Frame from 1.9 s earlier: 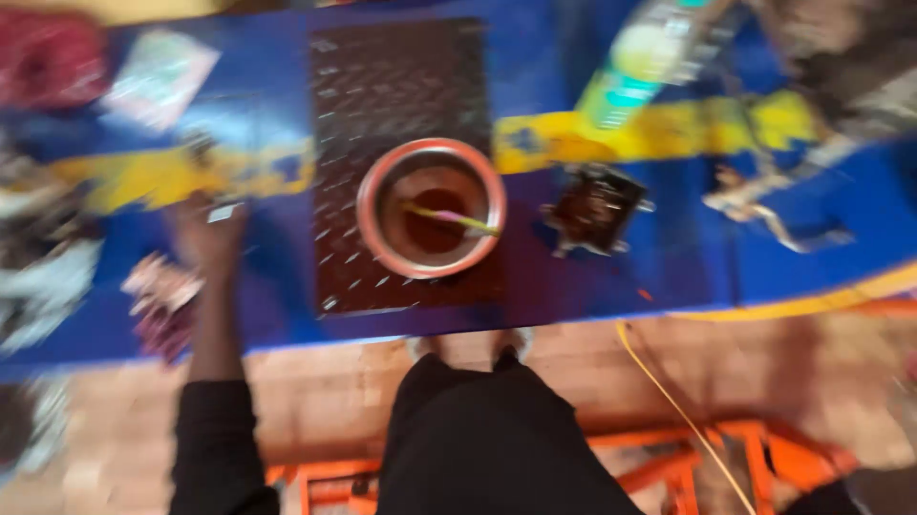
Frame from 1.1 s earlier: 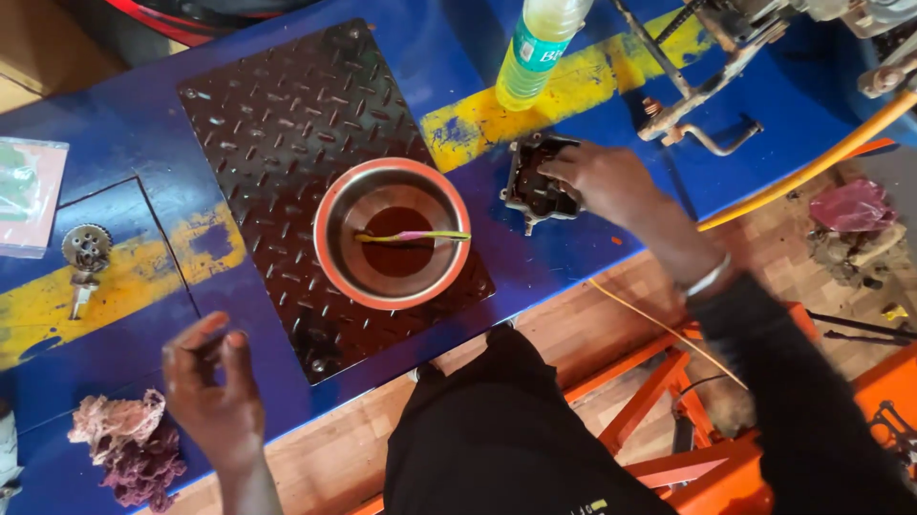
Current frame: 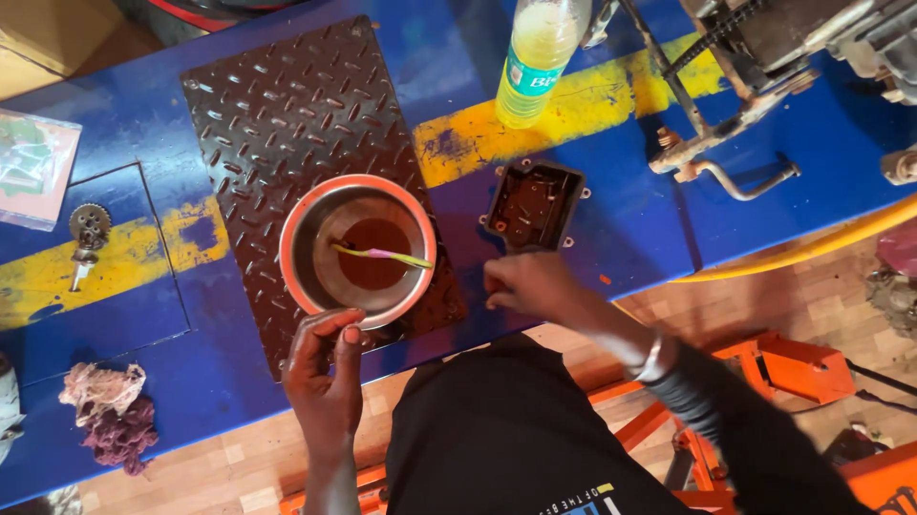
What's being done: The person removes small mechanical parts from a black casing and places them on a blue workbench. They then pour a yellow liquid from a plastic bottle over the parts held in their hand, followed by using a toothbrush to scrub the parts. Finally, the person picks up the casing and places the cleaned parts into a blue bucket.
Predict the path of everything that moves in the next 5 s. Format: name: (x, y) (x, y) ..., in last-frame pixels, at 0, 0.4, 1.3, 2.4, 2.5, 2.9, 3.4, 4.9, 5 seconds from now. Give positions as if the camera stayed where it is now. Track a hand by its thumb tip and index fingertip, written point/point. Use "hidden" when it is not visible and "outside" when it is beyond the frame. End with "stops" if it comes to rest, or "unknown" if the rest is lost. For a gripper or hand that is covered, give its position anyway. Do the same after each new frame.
left hand: (352, 327)/(354, 316) (360, 331)/(362, 322) (363, 339)/(368, 333) (352, 344)/(355, 335) (352, 345)/(354, 336) (366, 336)/(369, 328) (377, 334)/(381, 326) (492, 309)/(497, 292) (503, 289)/(492, 261)
right hand: (491, 306)/(499, 286) (514, 227)/(521, 215) (516, 234)/(528, 218) (559, 188)/(560, 189) (550, 188)/(556, 185) (497, 281)/(499, 272) (573, 196)/(590, 178) (521, 227)/(517, 211) (521, 225)/(518, 210)

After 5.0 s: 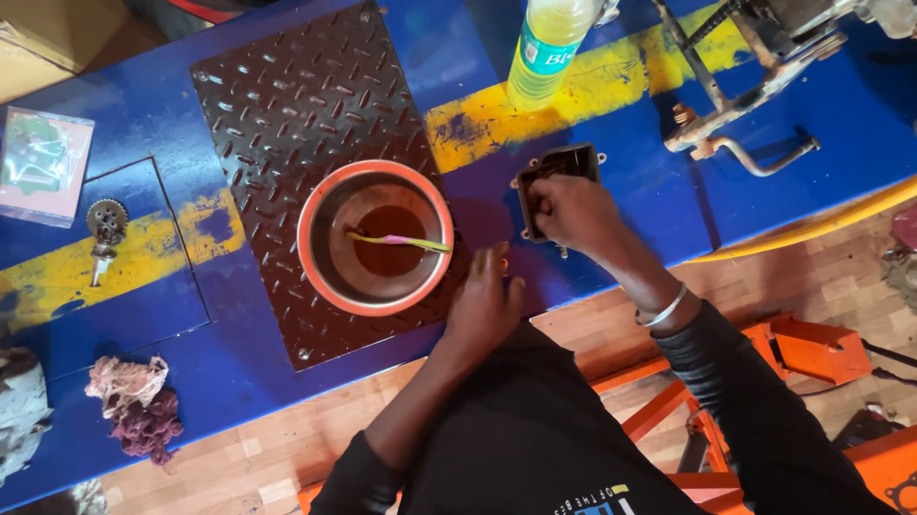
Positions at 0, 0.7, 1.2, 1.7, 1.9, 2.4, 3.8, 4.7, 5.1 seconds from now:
black metal engine casing: (557, 189) (557, 189) (557, 189) (557, 189) (557, 189) (557, 189) (543, 170) (561, 178) (530, 198)
left hand: (522, 278)/(510, 251) (503, 254)/(508, 251) (503, 263)/(500, 256) (509, 277)/(503, 267) (481, 257)/(495, 252) (485, 238)/(504, 244) (519, 217)/(519, 195) (513, 260)/(525, 249) (480, 284)/(493, 280)
right hand: (538, 214)/(535, 199) (547, 199)/(546, 185) (538, 220)/(534, 195) (537, 215)/(534, 201) (540, 210)/(538, 202) (534, 216)/(530, 191) (557, 163)/(566, 136) (561, 183)/(578, 149) (513, 228)/(539, 177)

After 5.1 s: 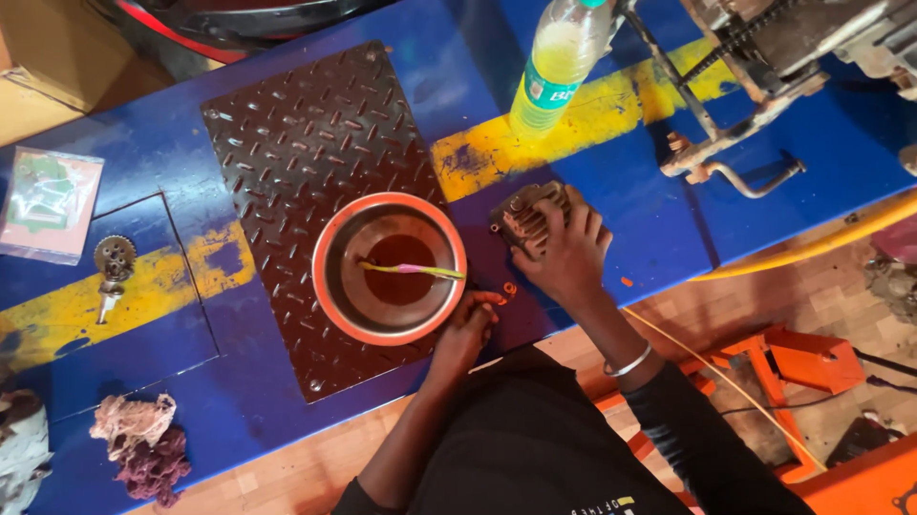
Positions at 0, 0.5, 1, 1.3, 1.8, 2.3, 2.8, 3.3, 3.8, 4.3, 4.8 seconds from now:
black metal engine casing: (534, 220) (583, 189) (602, 188) (591, 183) (537, 195) (627, 187) (651, 172) (657, 184) stops
bunch of copper washers: (509, 290) (509, 290) (509, 290) (509, 290) (509, 290) (509, 290) (509, 290) hidden hidden hidden (481, 299)
left hand: (487, 307)/(499, 302) (488, 308)/(498, 306) (493, 310)/(503, 309) (491, 308)/(502, 307) (492, 307)/(503, 307) (499, 304)/(499, 298) (508, 295)/(500, 281) (517, 291)/(513, 284) (490, 300)/(499, 302) (474, 300)/(486, 307) (471, 284)/(492, 285)
right hand: (518, 250)/(542, 201) (567, 207)/(605, 162) (658, 176)/(605, 162) (622, 184)/(608, 154) (534, 208)/(554, 161) (673, 180)/(640, 163) (721, 185)/(682, 177) (707, 215)/(727, 195) (494, 209)/(505, 200) (466, 238)/(478, 225) (510, 215)/(521, 180)

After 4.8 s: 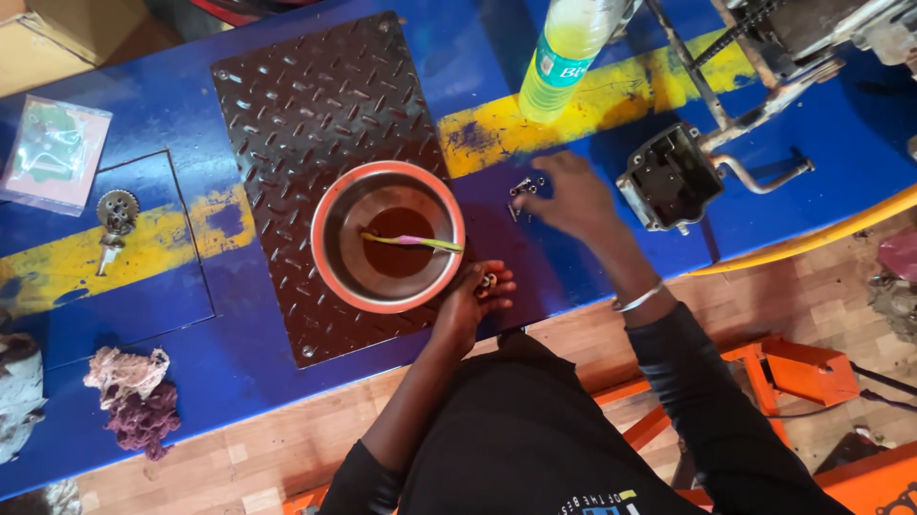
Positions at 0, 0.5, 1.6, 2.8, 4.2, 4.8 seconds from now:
bunch of small nuts and bolts: (526, 195) (496, 255) (493, 249) (502, 255) stops
bunch of copper washers: (487, 282) (497, 258) hidden hidden hidden hidden
left hand: (478, 266)/(499, 269) (481, 233)/(511, 235) (476, 232)/(501, 235) (473, 229)/(509, 232) (476, 232)/(506, 228) (482, 229)/(510, 227)
right hand: (522, 199)/(536, 164) (519, 212)/(516, 198) (511, 206)/(508, 189) (535, 204)/(537, 191) (520, 211)/(520, 199) (554, 225)/(558, 200)

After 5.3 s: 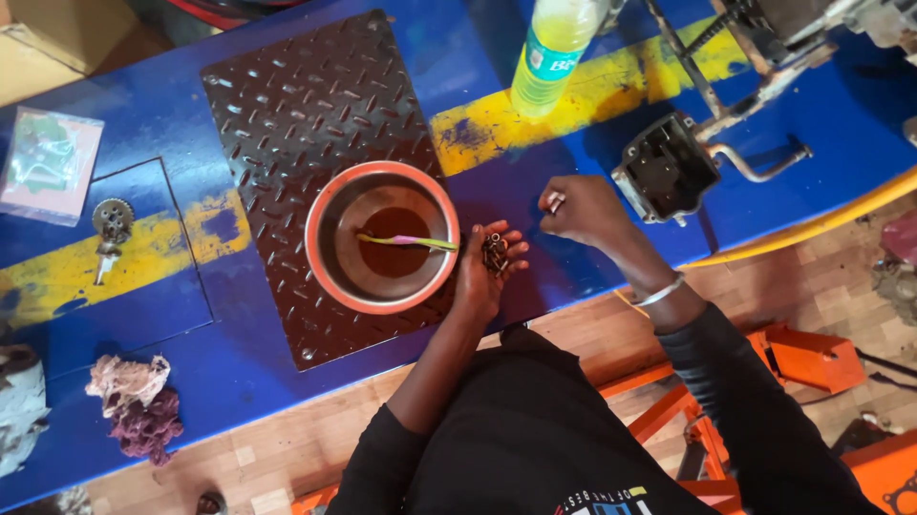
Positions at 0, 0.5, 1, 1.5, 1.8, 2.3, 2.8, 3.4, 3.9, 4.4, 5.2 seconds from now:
plastic bottle of yellow liquid: (556, 46) (556, 46) (556, 46) (556, 46) (556, 46) (556, 46) (567, 21) (477, 4) (496, 277) (480, 283) (549, 220)
bunch of small nuts and bolts: (494, 252) (491, 253) (491, 253) (490, 254) (494, 256) (501, 256) (387, 257) (366, 255) (368, 254) (371, 253) (400, 254)
left hand: (474, 227)/(504, 227) (473, 229)/(499, 228) (474, 229)/(500, 230) (471, 231)/(498, 231) (476, 231)/(500, 232) (481, 229)/(509, 232) (362, 230)/(384, 240) (331, 240)/(356, 217) (373, 218)/(392, 232) (363, 222)/(370, 218) (363, 209)/(386, 221)
right hand: (546, 222)/(547, 205) (540, 234)/(535, 213) (540, 236)/(541, 225) (527, 236)/(529, 222) (524, 230)/(528, 215) (515, 243)/(518, 227) (532, 59)/(519, 30) (464, 78)/(445, 47) (403, 298)/(440, 209) (385, 307)/(430, 220) (421, 291)/(434, 188)

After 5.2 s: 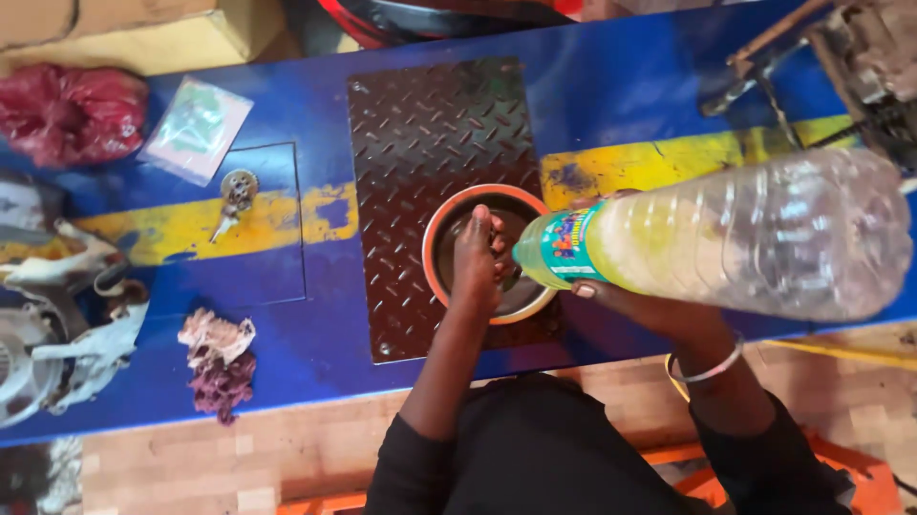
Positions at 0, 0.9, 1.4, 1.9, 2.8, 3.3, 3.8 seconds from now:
plastic bottle of yellow liquid: (724, 239) (731, 226) (726, 231) (730, 219) (738, 244) (742, 252) (747, 246)
bunch of small nuts and bolts: (500, 257) (484, 245) (484, 246) (484, 247) hidden hidden hidden
left hand: (478, 210)/(494, 225) (472, 211)/(489, 226) (501, 220)/(513, 241) (466, 223)/(487, 214) (473, 214)/(486, 237) (480, 211)/(498, 229) (505, 216)/(517, 217)
right hand: (567, 283)/(601, 197) (607, 277)/(635, 184) (607, 279)/(629, 188) (619, 271)/(647, 183) (614, 289)/(640, 201) (616, 297)/(635, 210) (616, 289)/(645, 202)

